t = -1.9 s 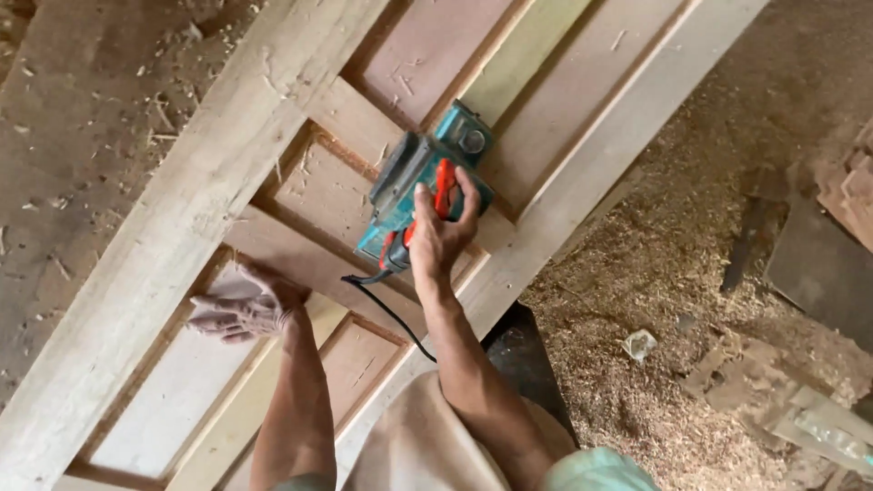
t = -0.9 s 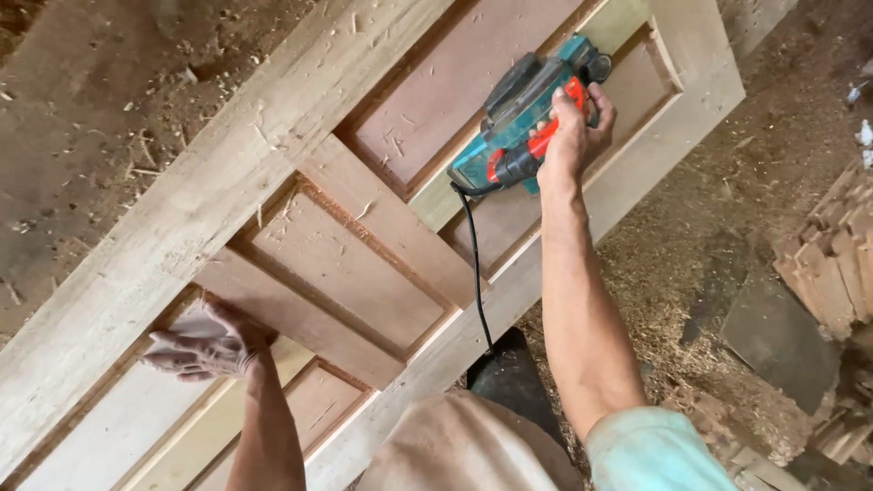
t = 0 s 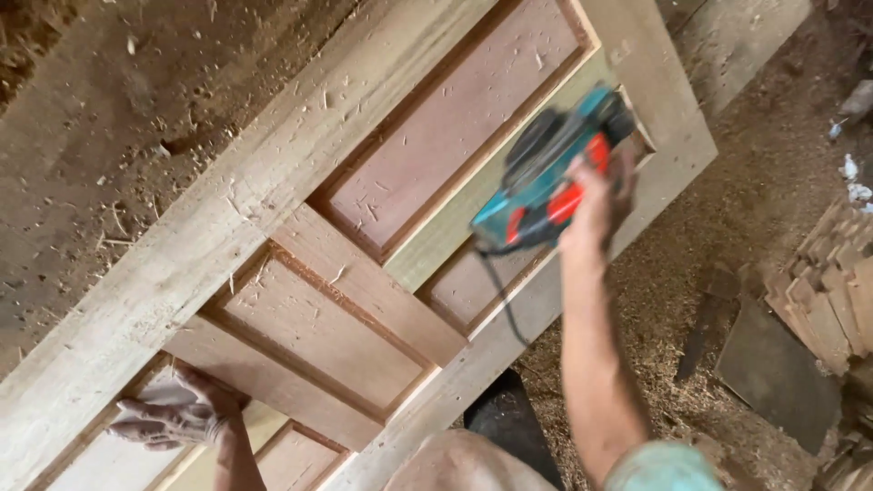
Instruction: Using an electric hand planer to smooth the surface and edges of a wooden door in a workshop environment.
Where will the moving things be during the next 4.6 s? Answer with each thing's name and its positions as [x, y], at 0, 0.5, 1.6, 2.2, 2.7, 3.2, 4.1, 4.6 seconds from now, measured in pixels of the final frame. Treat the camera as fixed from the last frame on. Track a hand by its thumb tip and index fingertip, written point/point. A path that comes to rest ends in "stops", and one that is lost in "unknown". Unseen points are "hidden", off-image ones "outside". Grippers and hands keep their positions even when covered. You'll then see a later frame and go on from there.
teal and red electric hand planer: [552, 170] [400, 277] [465, 301] [459, 243] [653, 75] [615, 340] [573, 449] [554, 470]
left hand: [176, 361]/[114, 401] [172, 368]/[110, 407] [177, 363]/[116, 403] [177, 363]/[116, 404] [181, 371]/[125, 401] [180, 374]/[205, 353] [508, 461]/[493, 437] outside/[432, 476]
right hand: [574, 165]/[620, 142] [395, 292]/[441, 260] [479, 304]/[521, 275] [473, 245]/[509, 220] [702, 53]/[696, 52] [627, 352]/[650, 303] [579, 465]/[598, 419] [562, 490]/[564, 439]

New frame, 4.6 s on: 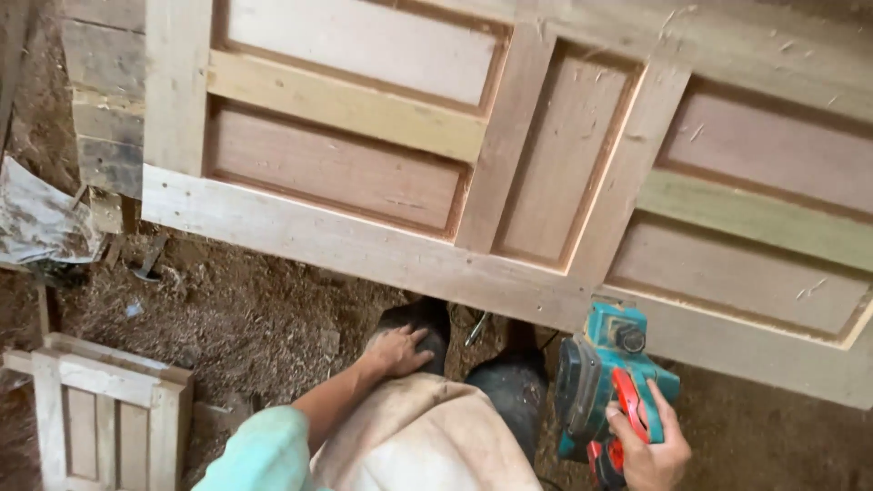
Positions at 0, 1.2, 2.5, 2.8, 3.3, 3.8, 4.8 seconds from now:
teal and red electric hand planer: [614, 391] [510, 164] [467, 269] [470, 236] [499, 95] [512, 53] [499, 112]
left hand: [435, 351]/[427, 328] [396, 338]/[390, 331] [355, 144]/[324, 118] [363, 86]/[321, 77] [374, 79]/[325, 60] [383, 82]/[332, 60] [390, 78]/[336, 58]
right hand: [611, 406]/[649, 382] [514, 187]/[516, 141] [459, 293]/[489, 275] [456, 259]/[491, 244] [498, 104]/[533, 87] [528, 36]/[553, 10] [527, 99]/[553, 76]

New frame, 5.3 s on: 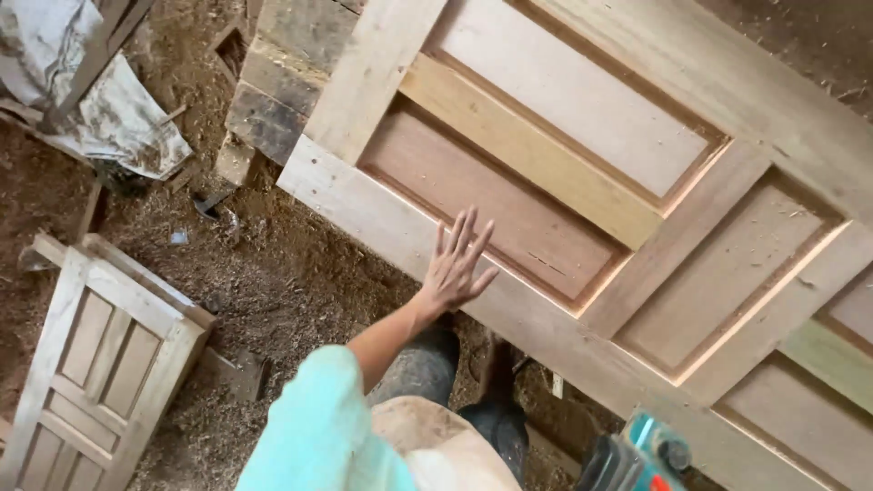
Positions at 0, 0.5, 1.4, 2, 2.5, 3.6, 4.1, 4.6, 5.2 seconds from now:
teal and red electric hand planer: [638, 461] outside outside outside outside outside hidden hidden hidden
wooden five-panel door: [723, 273] [723, 273] [710, 284] [708, 258] [694, 246] [673, 409] outside [852, 322] [858, 261]
left hand: [502, 272]/[495, 226] [452, 362]/[441, 345] [567, 350]/[551, 338] [556, 335]/[558, 323] [480, 379]/[467, 370] outside outside outside outside

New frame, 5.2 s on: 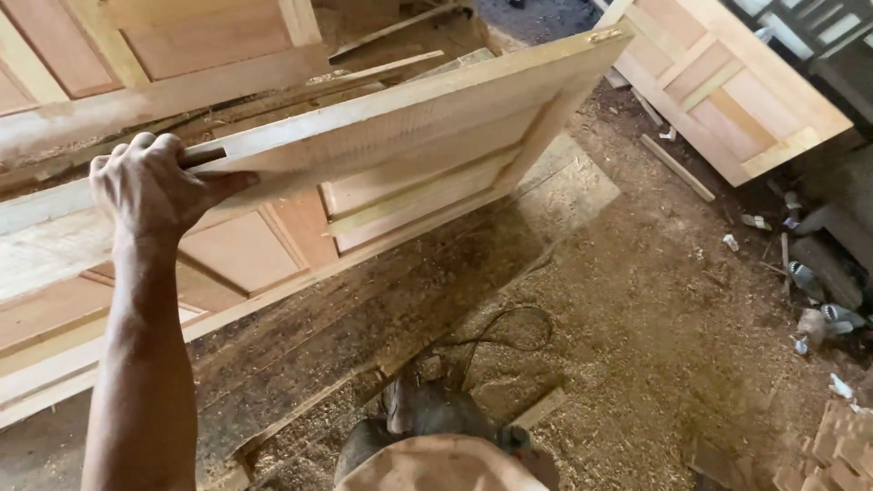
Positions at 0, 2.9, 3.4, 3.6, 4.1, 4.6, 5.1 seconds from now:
teal and red electric hand planer: hidden outside outside outside outside [484, 246] [361, 365]
wooden five-panel door: [245, 245] [339, 220] [328, 223] [323, 225] [309, 230] [266, 241] [284, 224]
left hand: [259, 173]/[190, 172] [378, 140]/[357, 153] unknown
right hand: [508, 446]/[516, 454] outside outside outside outside [478, 254]/[459, 214] [365, 385]/[353, 327]

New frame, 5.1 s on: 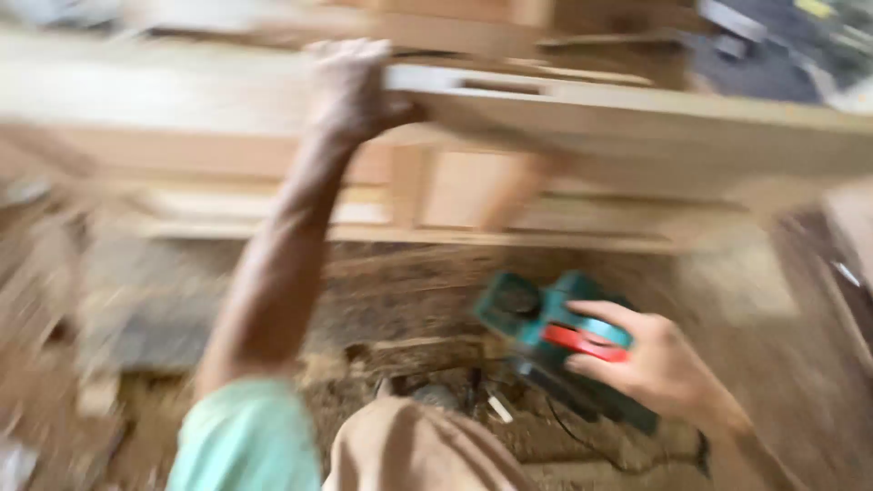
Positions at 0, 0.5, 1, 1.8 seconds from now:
teal and red electric hand planer: [566, 348] [416, 278] [195, 90] outside
wooden five-panel door: [464, 184] [372, 180] [216, 186] [98, 163]
left hand: [428, 118]/[389, 77] [262, 86]/[204, 54] outside outside
right hand: [569, 368]/[565, 310] [443, 306]/[431, 246] [188, 59]/outside outside

